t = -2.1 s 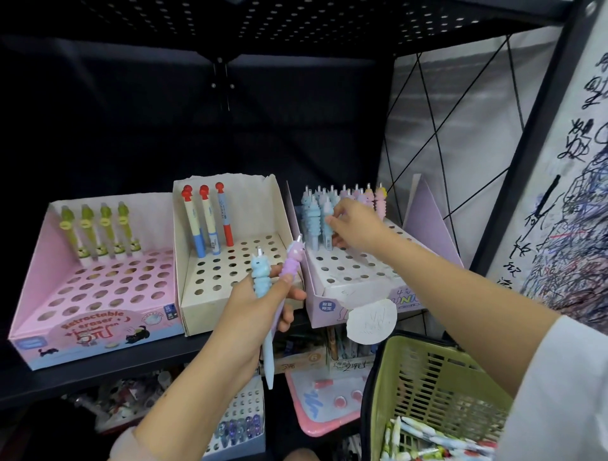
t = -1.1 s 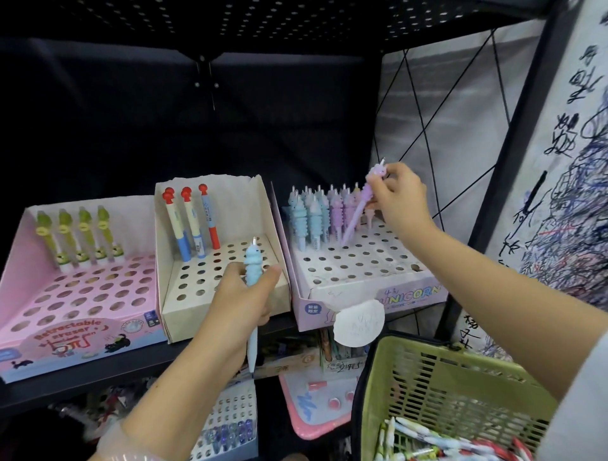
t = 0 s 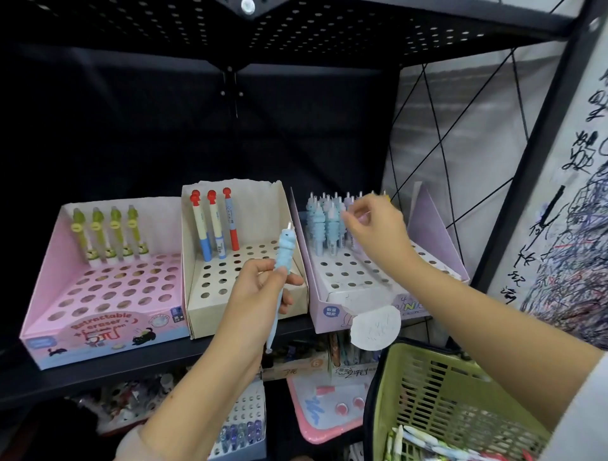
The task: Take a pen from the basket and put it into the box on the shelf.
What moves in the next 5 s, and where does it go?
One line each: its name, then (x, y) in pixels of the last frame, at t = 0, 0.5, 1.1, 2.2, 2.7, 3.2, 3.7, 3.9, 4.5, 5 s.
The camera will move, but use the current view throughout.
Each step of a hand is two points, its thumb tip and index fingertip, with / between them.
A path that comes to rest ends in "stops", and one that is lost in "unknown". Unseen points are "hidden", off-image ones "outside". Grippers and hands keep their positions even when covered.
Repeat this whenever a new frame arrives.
blue unicorn pen: (280, 283) (356, 203) (346, 224) (345, 231) stops
blue unicorn pen: hidden hidden hidden hidden hidden hidden (467, 394) (466, 383) (407, 310) (346, 220)
pink unicorn pen: hidden hidden hidden hidden hidden hidden (446, 394) (434, 391) (365, 359) (281, 312)
blue and cream pen with red ball top: hidden hidden hidden hidden hidden hidden (431, 415) (416, 418) (353, 376) (273, 336)
blue and white pen with red grip: hidden hidden hidden hidden hidden hidden hidden (455, 422) (391, 362) (306, 323)
blue and white pen with red grip: hidden hidden hidden hidden hidden hidden (453, 424) (439, 416) (374, 360) (291, 315)
left hand: (280, 265)/(286, 263) (273, 255)/(276, 232) (276, 269)/(280, 239) (419, 443)/(433, 439) (421, 450)/(429, 445) (420, 452)/(428, 448) (481, 432)/(474, 413) (456, 420)/(457, 435) (392, 358)/(394, 363) (309, 317)/(315, 324)
right hand: (342, 210)/(346, 212) (363, 178)/(365, 187) (345, 211)/(355, 210) outside outside outside (434, 374)/(429, 383) (438, 362)/(433, 382) (420, 284)/(402, 292) (357, 199)/(356, 204)

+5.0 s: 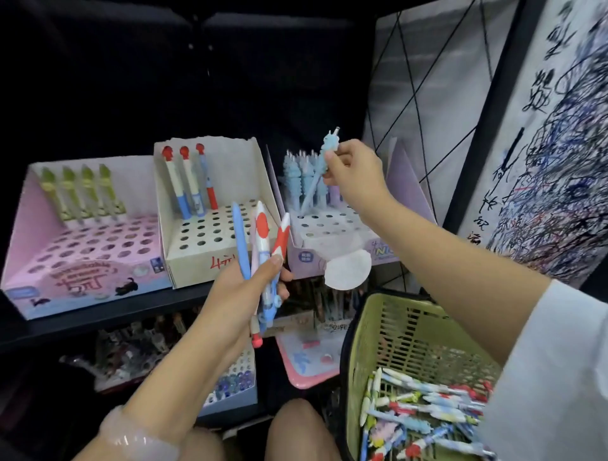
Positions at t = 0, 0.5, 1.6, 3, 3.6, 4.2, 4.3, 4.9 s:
blue unicorn pen: (319, 171) (308, 182) (284, 186) hidden hidden hidden hidden hidden
pink unicorn pen: (255, 252) (245, 244) (178, 241) outside (2, 255) outside outside outside
blue and cream pen with red ball top: (247, 274) (236, 271) (173, 271) outside outside outside outside outside
blue and white pen with red grip: (278, 261) (251, 256) (144, 287) outside (7, 168) (7, 178) stops
blue and white pen with red grip: (264, 255) (256, 251) (193, 248) (4, 225) (20, 251) outside outside outside
green and white pen: (111, 192) (111, 192) (111, 192) (111, 192) (111, 192) (97, 185) (91, 173) (13, 170)
left hand: (281, 255)/(288, 264) (269, 249)/(277, 256) (200, 241)/(217, 240) (23, 230)/(35, 227) (35, 251)/(44, 250) outside outside (7, 268)/(6, 273)
right hand: (329, 149)/(329, 155) (311, 166)/(316, 173) (232, 229)/(213, 222) (108, 114)/(110, 118) (114, 148)/(128, 154) (91, 158)/(107, 162) (90, 140)/(102, 144) (42, 136)/(44, 134)

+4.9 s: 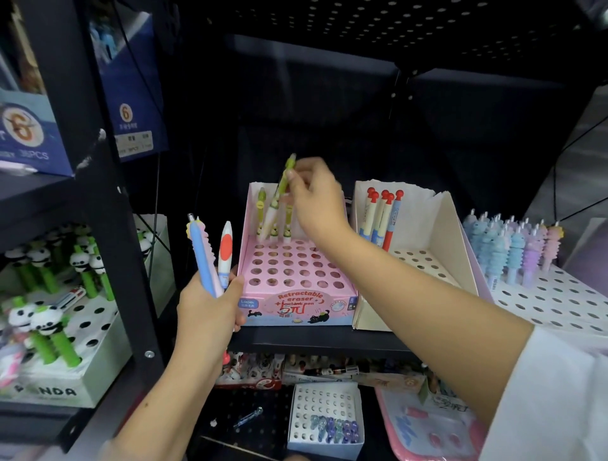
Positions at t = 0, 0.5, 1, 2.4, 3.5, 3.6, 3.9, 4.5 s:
pink unicorn pen: (211, 261) (211, 258) (212, 259) (223, 244) (247, 216) (249, 212) (251, 241) (244, 240)
blue and cream pen with red ball top: (211, 290) (210, 289) (211, 290) (216, 282) (243, 252) (236, 252) (234, 264) (227, 263)
blue and white pen with red grip: (224, 266) (225, 268) (227, 266) (236, 246) (283, 243) (310, 198) (336, 200) (332, 218)
green and white pen: (277, 197) (261, 221) stops
left hand: (236, 274)/(236, 279) (235, 273)/(234, 279) (235, 273)/(234, 278) (244, 260)/(254, 259) (260, 226)/(271, 235) (254, 229)/(262, 241) (237, 262)/(245, 253) (233, 268)/(241, 273)
right hand: (290, 168)/(288, 165) (263, 202)/(267, 201) (293, 195)/(291, 193) (272, 202)/(274, 204) (282, 247)/(284, 233) (303, 205)/(303, 187) (338, 178)/(344, 166) (329, 192)/(335, 182)

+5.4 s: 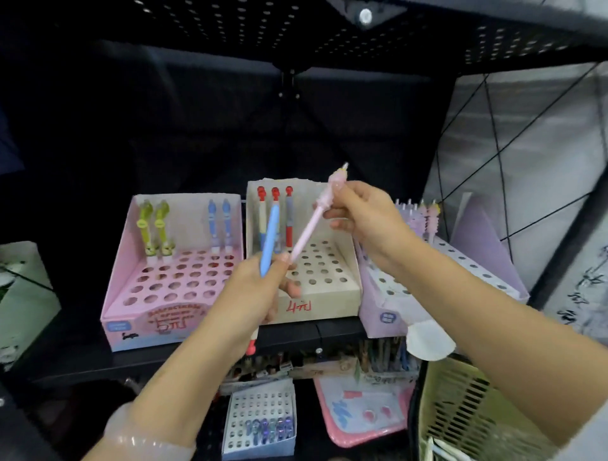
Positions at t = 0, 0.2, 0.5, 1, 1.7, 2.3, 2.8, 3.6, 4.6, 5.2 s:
pink unicorn pen: (318, 214) (416, 197) (460, 209) (447, 216) (445, 223) stops
blue and cream pen with red ball top: (263, 276) (308, 270) (357, 256) (370, 259) (338, 243) (288, 214) (269, 214) (264, 227) stops
left hand: (283, 251)/(294, 260) (323, 252)/(330, 259) (359, 240)/(378, 236) (372, 251)/(387, 249) (326, 231)/(345, 234) (248, 267)/(260, 249) (252, 272)/(261, 261) (374, 320)/(392, 317) (471, 453)/(476, 447) outside/(503, 410)
right hand: (332, 181)/(323, 195) (426, 171)/(417, 181) (466, 190)/(462, 199) (448, 201)/(449, 215) (349, 249)/(335, 238) (282, 189)/(289, 207) (257, 190)/(273, 208) (386, 285)/(373, 282) outside (501, 431)/(509, 431)

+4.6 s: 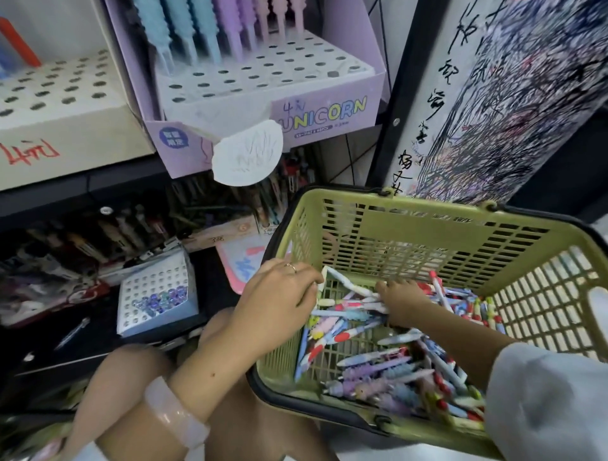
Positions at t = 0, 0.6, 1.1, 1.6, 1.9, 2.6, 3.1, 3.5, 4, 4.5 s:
red and white pen with pale blue grip: hidden hidden (401, 320) (301, 235) (318, 256) (199, 193) hidden hidden outside hidden
green and white pen: hidden (374, 287) (367, 313) (264, 195) (273, 183) (196, 221) hidden hidden hidden hidden
blue and white pen with red grip: hidden hidden hidden hidden (306, 209) (224, 212) outside outside outside outside
blue and white pen with red grip: hidden hidden hidden hidden hidden (188, 168) outside outside outside outside
pink-topped pen with pale blue grip: hidden hidden hidden (293, 244) (297, 247) (206, 256) outside outside outside outside
left hand: (319, 273)/(330, 266) (321, 280)/(349, 224) (361, 318)/(382, 270) (316, 222)/(305, 257) (330, 219)/(338, 225) (255, 197)/(262, 207) outside outside outside outside
right hand: (384, 308)/(379, 283) (357, 246)/(364, 243) (332, 277)/(320, 254) (346, 255)/(314, 294) (336, 205)/(312, 204) (254, 99)/(240, 134) outside outside outside outside

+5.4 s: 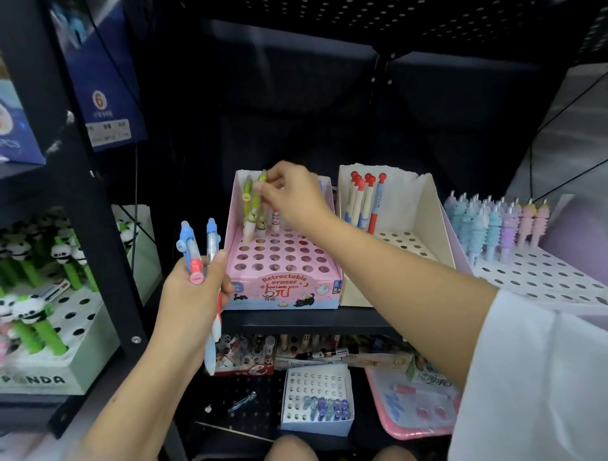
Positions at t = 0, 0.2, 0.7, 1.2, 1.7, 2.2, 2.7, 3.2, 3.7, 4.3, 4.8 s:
blue and white pen with red grip: (214, 276) (221, 270) (243, 271) (316, 197) (313, 219) hidden hidden hidden hidden (324, 209) hidden
blue and white pen with red grip: (189, 249) (191, 245) (214, 238) (252, 282) (252, 278) (265, 271) (331, 196) (322, 212) (322, 216) (322, 223) (322, 223)
pink-topped pen with pale blue grip: (203, 314) (207, 310) (226, 306) (236, 310) (233, 309) (245, 308) (244, 298) (241, 298) (251, 287) (305, 173) (290, 205)
left hand: (218, 249)/(222, 272) (222, 248)/(230, 263) (236, 235)/(256, 253) (258, 245)/(262, 257) (252, 253)/(265, 246) (262, 242)/(274, 248) (253, 253)/(255, 252) (254, 239)/(251, 238) (258, 249)/(266, 219) (255, 233)/(262, 211) (249, 244)/(257, 221)
right hand: (254, 183)/(260, 183) (236, 194)/(248, 197) (241, 210)/(227, 220) (315, 163)/(325, 167) (297, 191)/(315, 209) (268, 207)/(268, 219) (334, 161)/(336, 160) (329, 182)/(329, 179) (286, 188)/(282, 193) (311, 144)/(316, 139) (290, 184)/(295, 175)

